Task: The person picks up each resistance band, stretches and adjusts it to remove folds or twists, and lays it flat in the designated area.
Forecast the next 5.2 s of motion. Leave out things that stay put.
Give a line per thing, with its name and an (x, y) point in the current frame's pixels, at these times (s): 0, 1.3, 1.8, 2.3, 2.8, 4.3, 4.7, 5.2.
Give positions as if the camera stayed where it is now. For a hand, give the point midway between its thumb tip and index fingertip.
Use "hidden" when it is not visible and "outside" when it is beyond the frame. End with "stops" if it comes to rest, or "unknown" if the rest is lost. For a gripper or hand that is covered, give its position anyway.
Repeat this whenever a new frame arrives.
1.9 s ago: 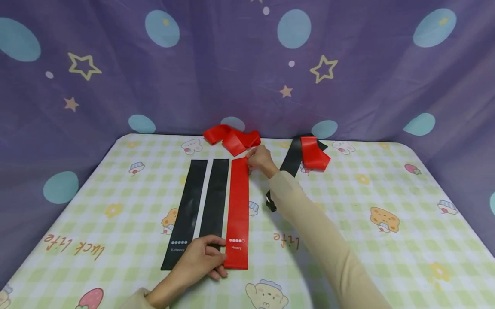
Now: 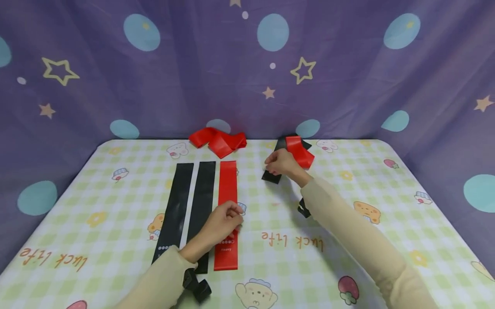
black resistance band: (282, 145) (281, 149) (282, 151) (288, 153) (275, 173) (281, 162) (259, 179) (255, 177)
left hand: (238, 216) (257, 192) (255, 183) (258, 173) (259, 161) (234, 160) (232, 162) (232, 158)
right hand: (260, 166) (265, 176) (264, 174) (260, 174) (261, 160) (237, 168) (240, 163) (234, 165)

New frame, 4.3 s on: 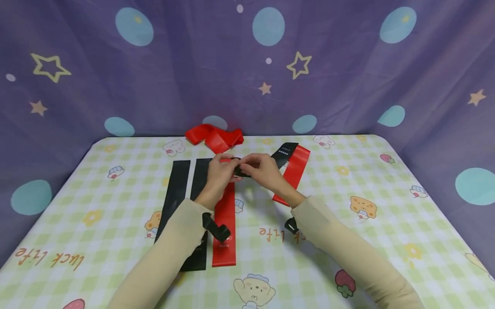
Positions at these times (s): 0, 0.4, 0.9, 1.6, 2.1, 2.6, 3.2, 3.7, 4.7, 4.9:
black resistance band: (278, 158) (257, 175) (253, 174) (246, 156) (244, 143) (248, 134) (248, 143) (254, 168) (253, 203) (252, 205)
left hand: (231, 157) (229, 159) (229, 155) (223, 131) (217, 102) (221, 79) (223, 79) (236, 106) (240, 151) (240, 155)
right hand: (234, 165) (237, 159) (231, 162) (239, 159) (245, 166) (251, 175) (248, 201) (245, 227) (250, 256) (253, 260)

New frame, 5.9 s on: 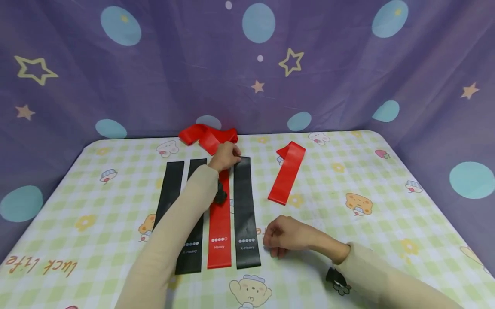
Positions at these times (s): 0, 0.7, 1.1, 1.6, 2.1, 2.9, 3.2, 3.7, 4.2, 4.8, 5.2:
red resistance band: (288, 170) (288, 170) (283, 170) (283, 161) (281, 166) (270, 164) (268, 161) (270, 147) (275, 144) (284, 148) (288, 151)
left hand: (235, 157) (227, 154) (236, 156) (262, 159) (275, 161) (275, 147) (273, 147) (269, 154) (269, 159) (269, 172) (264, 179)
right hand: (262, 247) (277, 201) (277, 196) (278, 175) (279, 161) (274, 129) (275, 118) (284, 103) (294, 98) (309, 96) (317, 101)

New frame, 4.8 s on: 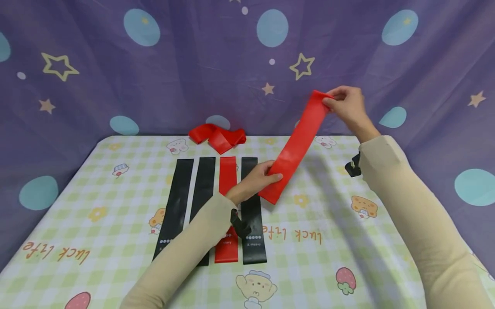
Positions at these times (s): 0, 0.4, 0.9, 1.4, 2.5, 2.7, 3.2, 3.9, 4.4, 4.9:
red resistance band: (297, 147) (302, 150) (300, 152) (294, 161) (287, 159) (285, 162) (281, 159) (282, 165) (281, 162) (281, 166)
left hand: (278, 172) (272, 179) (259, 174) (245, 169) (230, 165) (229, 165) (225, 166) (229, 175) (228, 178) (232, 190)
right hand: (319, 100) (327, 104) (334, 114) (334, 128) (330, 145) (326, 145) (327, 145) (322, 144) (318, 141) (312, 137)

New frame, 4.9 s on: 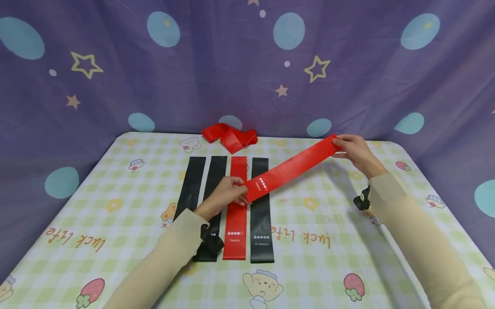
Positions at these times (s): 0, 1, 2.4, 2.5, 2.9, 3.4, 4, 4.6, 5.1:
red resistance band: (292, 167) (295, 181) (286, 199) (286, 200) (286, 203) stops
left hand: (243, 189) (269, 228) (287, 256) (288, 257) (287, 259) (285, 262) (277, 246) (258, 206) (248, 176)
right hand: (325, 140) (306, 136) (275, 151) (275, 153) (274, 156) (277, 157) (277, 151) (265, 145) (252, 144)

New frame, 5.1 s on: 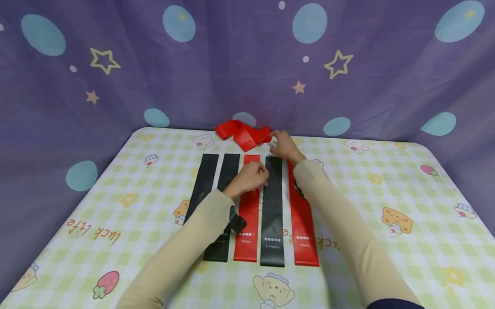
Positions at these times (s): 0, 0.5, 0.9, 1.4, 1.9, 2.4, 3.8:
red resistance band: (240, 130) (240, 130) (241, 130) (245, 131) (245, 132) (247, 135) (269, 130)
left hand: (261, 175) (259, 170) (258, 168) (260, 159) (262, 145) (260, 143) (246, 146)
right hand: (266, 142) (257, 145) (266, 142) (271, 137) (269, 141) (262, 141) (287, 106)

